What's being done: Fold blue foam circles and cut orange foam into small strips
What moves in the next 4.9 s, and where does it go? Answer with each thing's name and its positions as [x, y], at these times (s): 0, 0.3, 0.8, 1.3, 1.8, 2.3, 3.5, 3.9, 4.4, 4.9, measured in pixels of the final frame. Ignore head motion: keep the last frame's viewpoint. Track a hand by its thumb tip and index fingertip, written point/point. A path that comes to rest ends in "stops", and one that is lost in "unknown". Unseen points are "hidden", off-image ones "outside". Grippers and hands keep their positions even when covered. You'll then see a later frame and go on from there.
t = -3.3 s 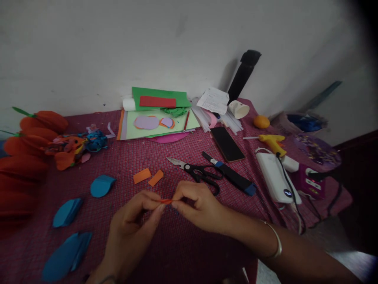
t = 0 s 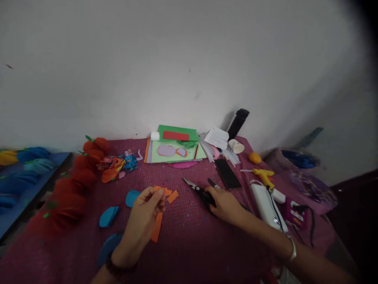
black-handled scissors: [201, 192] [208, 191] [201, 211] [198, 213] [197, 213] [197, 213] [195, 214] [195, 214] [196, 215] hidden
orange foam strip: [164, 191] [173, 177] [173, 190] [175, 196] stops
left hand: [165, 190]/[161, 197] [173, 177]/[176, 182] [173, 190]/[174, 197] [176, 195]/[176, 201] [176, 195]/[176, 202] [174, 195]/[174, 201] [176, 194]/[174, 198] [178, 197]/[175, 200] [177, 194]/[175, 199] [177, 195]/[175, 202]
right hand: [212, 203]/[204, 193] [207, 204]/[202, 188] [211, 221]/[194, 212] [206, 223]/[190, 214] [205, 221]/[190, 213] [203, 222]/[189, 214] [198, 224]/[188, 216] stops

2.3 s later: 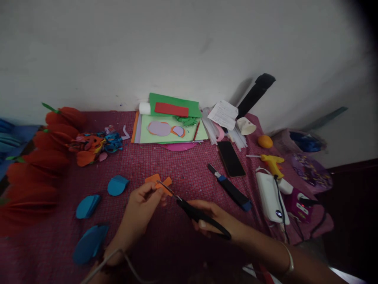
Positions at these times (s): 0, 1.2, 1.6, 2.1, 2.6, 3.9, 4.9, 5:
orange foam strip: [165, 190] [164, 190] [166, 192] [166, 190] [166, 191] [167, 197] [166, 202] [166, 202]
left hand: [164, 189]/[164, 196] [167, 188]/[164, 192] [169, 191]/[166, 194] [167, 188]/[166, 192] [168, 189]/[166, 196] [168, 194]/[166, 201] [168, 196]/[166, 206] [168, 196]/[166, 206]
right hand: [199, 228]/[182, 208] [192, 228]/[181, 211] stops

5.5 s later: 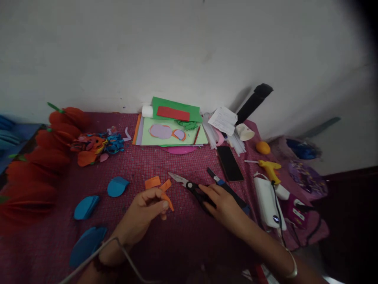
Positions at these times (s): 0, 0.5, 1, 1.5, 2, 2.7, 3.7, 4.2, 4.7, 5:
orange foam strip: [168, 201] [176, 209] [174, 204] [173, 201] [173, 200] [173, 201] [176, 200] [178, 209] [173, 206] [178, 211]
left hand: [169, 203]/[167, 205] [174, 209]/[173, 209] [173, 205]/[174, 202] [172, 198]/[174, 199] [171, 201]/[172, 202] [172, 195]/[170, 203] [179, 205]/[179, 204] [177, 203]/[177, 207] [174, 197]/[172, 213] [181, 208]/[173, 218]
right hand: [206, 202]/[197, 187] [187, 208]/[179, 216] [176, 207]/[178, 212] [176, 207]/[179, 209] [178, 203]/[180, 209] [178, 205]/[179, 206] [177, 205]/[179, 207] [181, 207]/[178, 213] [182, 204]/[178, 207] [185, 201]/[177, 200]

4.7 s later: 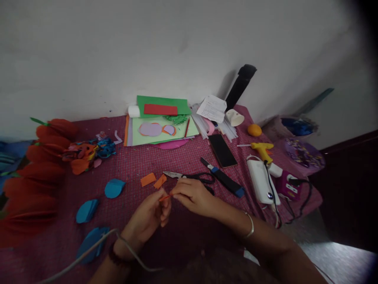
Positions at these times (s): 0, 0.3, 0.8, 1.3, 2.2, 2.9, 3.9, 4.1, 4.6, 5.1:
black-handled scissors: [190, 177] [190, 177] [190, 177] [192, 181] [179, 205] [181, 206] [187, 204] [188, 203] [188, 203] [192, 203]
orange foam strip: [165, 198] [171, 202] [172, 200] [159, 193] [149, 190] [150, 190] [156, 192] [157, 191] [160, 190] [163, 189]
left hand: [165, 190]/[166, 205] [173, 198]/[167, 209] [176, 201]/[172, 204] [163, 193]/[159, 194] [157, 191]/[152, 195] [158, 189]/[153, 192] [165, 193]/[158, 192] [166, 193]/[160, 191] [166, 191]/[160, 189] [164, 188]/[164, 194]
right hand: [174, 195]/[171, 199] [176, 192]/[169, 192] [181, 190]/[177, 190] [204, 189]/[194, 179] [188, 221]/[171, 200] [186, 223]/[172, 200] [200, 216]/[182, 192] [202, 216]/[183, 192] [201, 215]/[183, 192] [201, 218]/[184, 201]

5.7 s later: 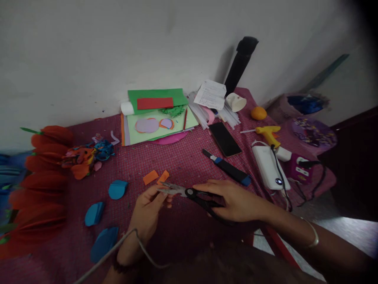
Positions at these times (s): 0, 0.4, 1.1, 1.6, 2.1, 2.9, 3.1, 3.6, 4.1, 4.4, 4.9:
black-handled scissors: [198, 196] [199, 197] [200, 198] [200, 196] [200, 196] [200, 196] [200, 195] [199, 194] [199, 195] [201, 177] [202, 176]
orange foam strip: [167, 190] [169, 189] [169, 189] [169, 189] [168, 188] [168, 188] [170, 189] [170, 188] [170, 189] [169, 193] [169, 203]
left hand: [171, 189]/[172, 190] [171, 190]/[171, 190] [174, 191]/[173, 193] [173, 191]/[173, 193] [172, 190]/[169, 191] [173, 189]/[170, 192] [172, 188]/[171, 191] [171, 187]/[171, 190] [171, 187]/[171, 192] [166, 188]/[167, 192] [163, 199]/[166, 195]
right hand: [212, 208]/[191, 188] [215, 208]/[193, 190] [215, 206]/[194, 189] [216, 203]/[195, 188] [215, 205]/[194, 187] [213, 203]/[193, 188] [213, 203]/[193, 188] [213, 202]/[192, 187] [213, 201]/[192, 187] [210, 189]/[198, 174] [188, 190]/[181, 199]

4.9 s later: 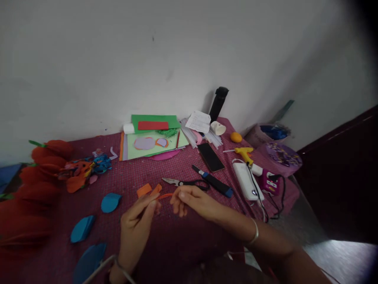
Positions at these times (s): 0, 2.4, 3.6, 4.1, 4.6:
orange foam strip: [166, 196] [156, 149] stops
orange foam strip: [157, 189] [157, 189] [166, 198] [171, 199] [169, 199]
left hand: [157, 204]/[160, 200] [152, 149]/[150, 150] [166, 205]/[167, 203] [170, 198]/[168, 201] [166, 199]/[165, 198]
right hand: [180, 192]/[173, 204] [175, 213]/[173, 211] [172, 192]/[175, 194] [172, 195]/[175, 193] [173, 196]/[175, 195]

